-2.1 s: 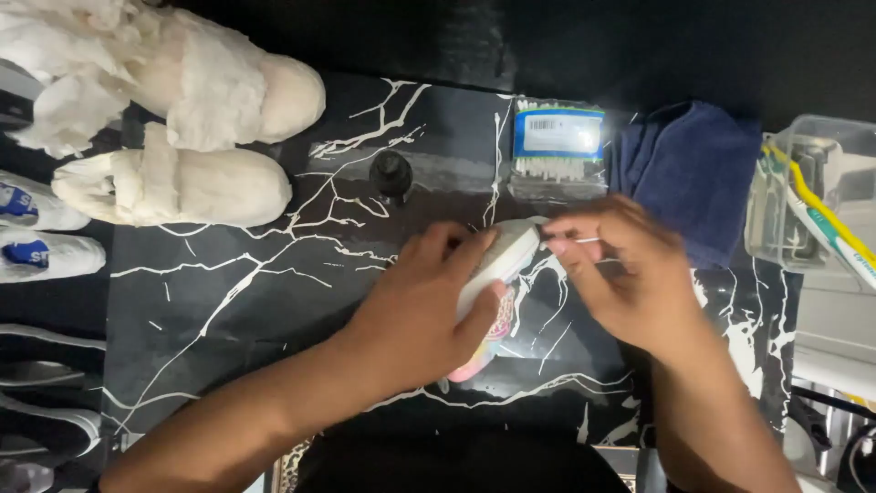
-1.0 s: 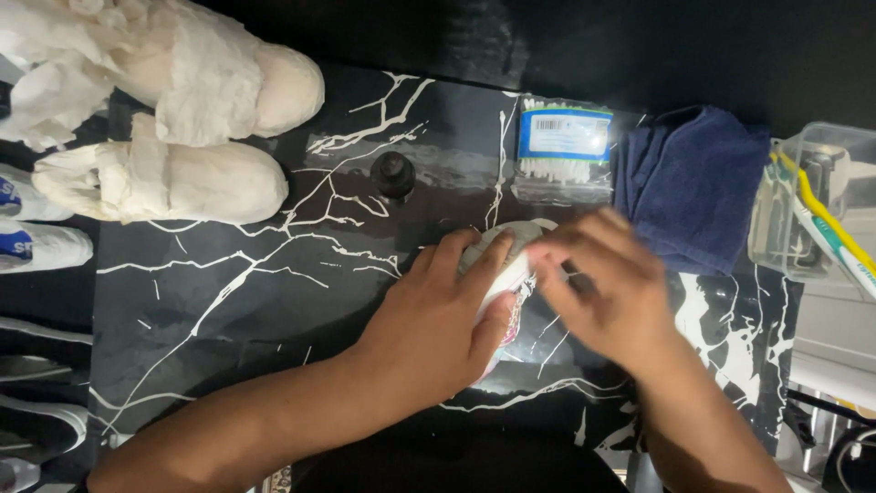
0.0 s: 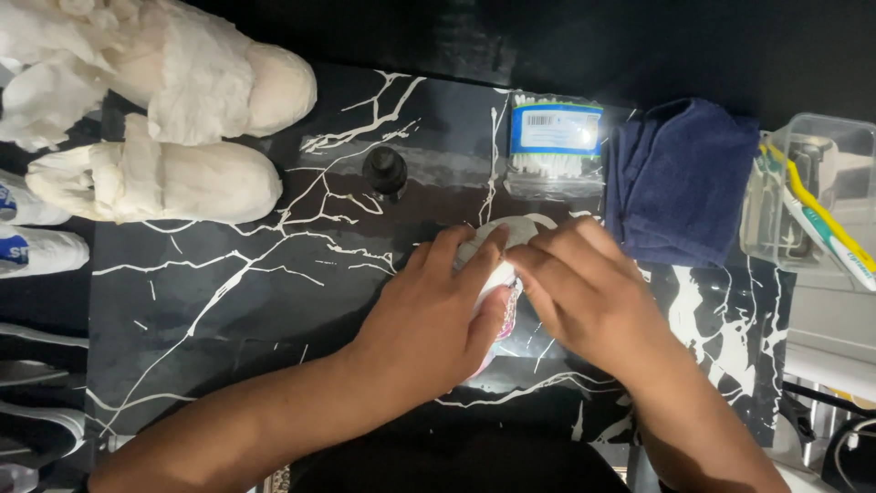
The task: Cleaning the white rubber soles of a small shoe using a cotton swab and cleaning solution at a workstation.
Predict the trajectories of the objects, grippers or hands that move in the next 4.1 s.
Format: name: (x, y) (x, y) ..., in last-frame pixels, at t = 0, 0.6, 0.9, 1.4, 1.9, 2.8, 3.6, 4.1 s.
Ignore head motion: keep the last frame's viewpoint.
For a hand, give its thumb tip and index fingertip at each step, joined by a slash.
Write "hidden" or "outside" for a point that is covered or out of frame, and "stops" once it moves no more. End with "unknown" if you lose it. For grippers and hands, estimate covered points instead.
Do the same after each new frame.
left hand: (505, 297)/(502, 232) (503, 298)/(501, 232) (502, 298)/(500, 232) (502, 297)/(501, 231) (504, 297)/(502, 234) (505, 297)/(503, 229) (508, 297)/(495, 229) (495, 309)/(475, 241)
right hand: (508, 271)/(511, 262) (539, 243)/(531, 233) (528, 252)/(526, 239) (522, 255)/(524, 248) (510, 270)/(511, 263) (535, 260)/(513, 263) (528, 260)/(509, 258) (518, 266)/(528, 288)

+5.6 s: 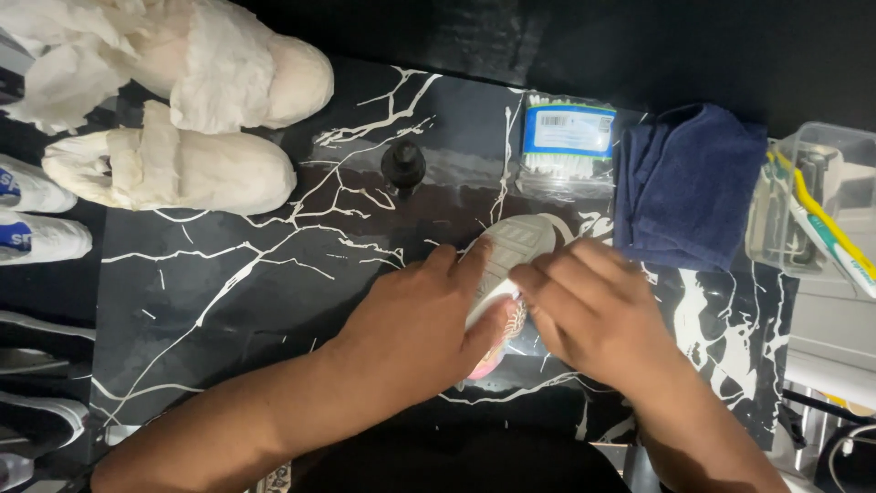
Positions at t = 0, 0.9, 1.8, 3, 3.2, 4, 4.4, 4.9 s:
right hand: (525, 279)/(517, 282) (564, 226)/(560, 230) (570, 234)/(560, 245) (555, 246)/(548, 254) (561, 236)/(558, 247) (555, 266)/(527, 274) (554, 246)/(555, 251) (579, 220)/(575, 227)

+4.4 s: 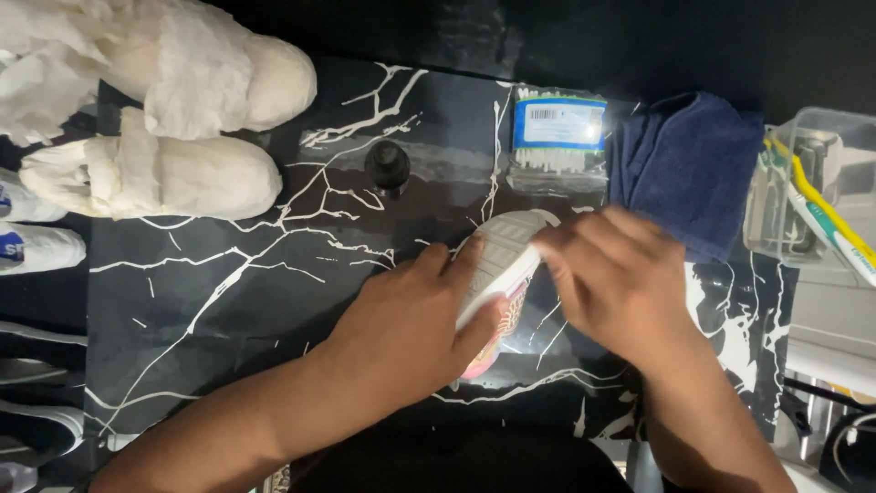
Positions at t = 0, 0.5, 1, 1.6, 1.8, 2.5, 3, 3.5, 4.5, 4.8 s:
small pastel rainbow shoe with white sole: (494, 289) (493, 288) (492, 298) (495, 315) (494, 311) (491, 307) (493, 312) (486, 303) stops
white cotton swab: hidden (560, 222) (585, 220) (556, 272) (626, 235) (597, 189) (528, 236) (468, 176) hidden hidden
left hand: (498, 305)/(477, 237) (490, 306)/(476, 234) (480, 304)/(493, 251) (511, 278)/(520, 273) (500, 253)/(490, 255) (497, 278)/(497, 240) (501, 310)/(480, 278) (489, 335)/(466, 261) (489, 334)/(469, 256) (490, 335)/(470, 255)
right hand: (544, 244)/(545, 249) (570, 216)/(566, 224) (576, 218)/(565, 211) (555, 278)/(551, 278) (613, 231)/(604, 232) (591, 205)/(588, 192) (536, 238)/(528, 239) (449, 158)/(461, 133) (592, 170)/(594, 180) (572, 172)/(542, 160)

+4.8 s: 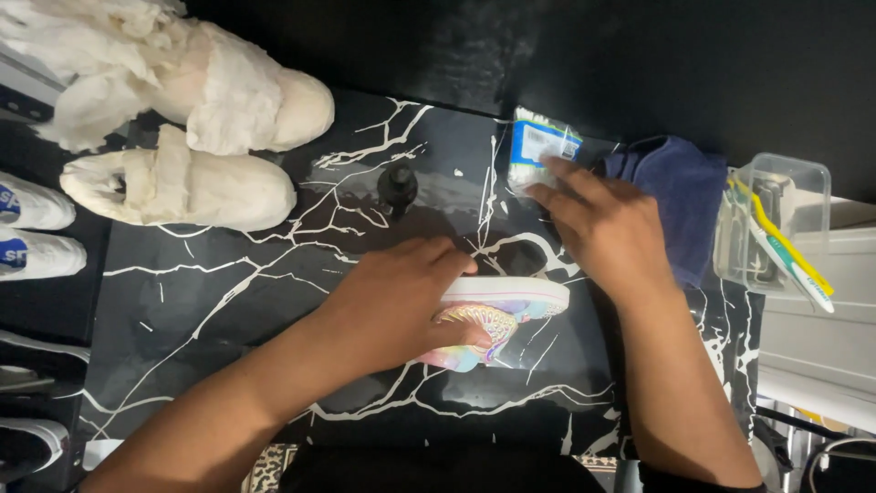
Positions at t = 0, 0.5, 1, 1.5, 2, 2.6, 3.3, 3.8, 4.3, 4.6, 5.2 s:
white cotton swab: hidden hidden (574, 185) (589, 192) (607, 200) (578, 187) (541, 171) (512, 210) (507, 203) (505, 205) (494, 215)
small black spray bottle: (397, 189) (397, 189) (397, 189) (397, 189) (397, 189) (397, 189) (401, 186) (444, 236) (445, 238) (448, 243) (450, 246)
left hand: (486, 346)/(468, 272) (485, 345)/(468, 272) (481, 342)/(468, 270) (484, 345)/(468, 272) (483, 344)/(468, 272) (491, 351)/(484, 281) (422, 207)/(392, 134) (461, 260)/(469, 190) (454, 259)/(470, 190) (457, 265)/(471, 196) (458, 267)/(473, 202)
right hand: (560, 200)/(534, 189) (548, 180)/(555, 187) (578, 203)/(583, 193) (542, 179)/(550, 196) (648, 196)/(653, 186) (545, 188)/(557, 160) (543, 178)/(531, 175) (497, 212)/(491, 205) (489, 206)/(485, 209) (485, 217)/(479, 209) (485, 218)/(473, 215)

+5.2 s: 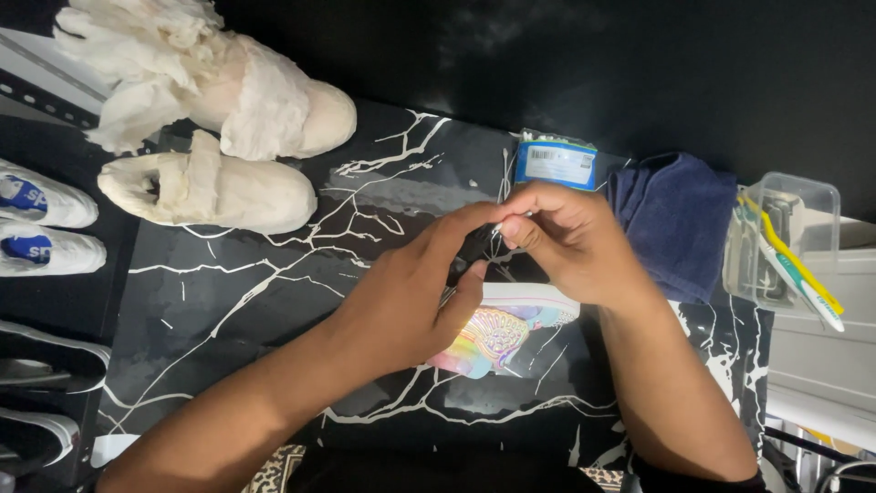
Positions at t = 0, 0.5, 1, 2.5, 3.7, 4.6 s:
small pastel rainbow shoe with white sole: (495, 325) (495, 325) (495, 325) (495, 325) (495, 325) (514, 319)
white cotton swab: (512, 222) (495, 233) (499, 230) (501, 232) (564, 208) (613, 259)
small black spray bottle: (469, 251) (471, 252) (472, 250) (472, 256) (439, 198) (414, 181)
left hand: (477, 271)/(494, 208) (476, 274)/(493, 210) (478, 271)/(499, 205) (480, 276)/(500, 211) (447, 214)/(456, 155) (525, 310)/(521, 255)
right hand: (503, 225)/(491, 222) (499, 227)/(491, 238) (503, 224)/(491, 239) (505, 229)/(491, 239) (548, 213)/(539, 209) (608, 256)/(599, 265)

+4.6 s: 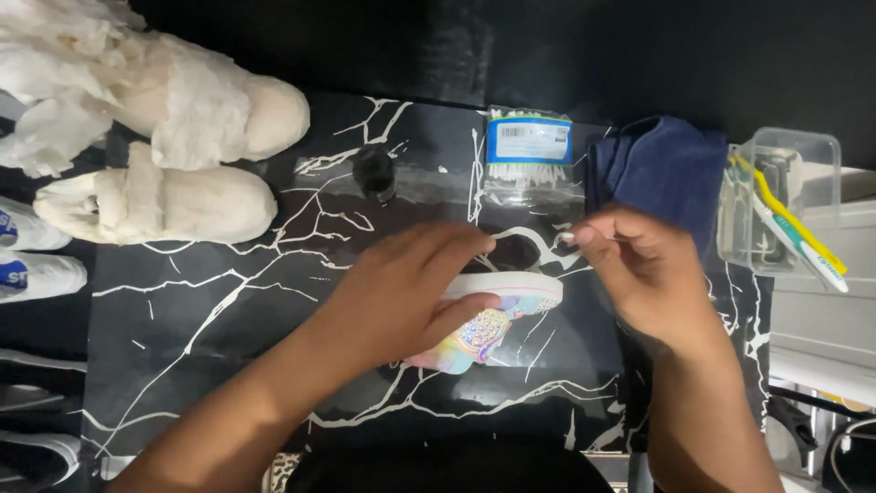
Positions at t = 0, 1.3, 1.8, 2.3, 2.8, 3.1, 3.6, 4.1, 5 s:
white cotton swab: (589, 238) (558, 250) (556, 250) (549, 254) (544, 257) (540, 259) stops
right hand: (583, 236)/(575, 245) (545, 238)/(555, 272) (541, 240)/(550, 270) (532, 245)/(547, 273) (525, 249)/(540, 268) (522, 252)/(537, 268) (520, 252)/(532, 268) (523, 251)/(542, 270) (522, 256)/(533, 276)

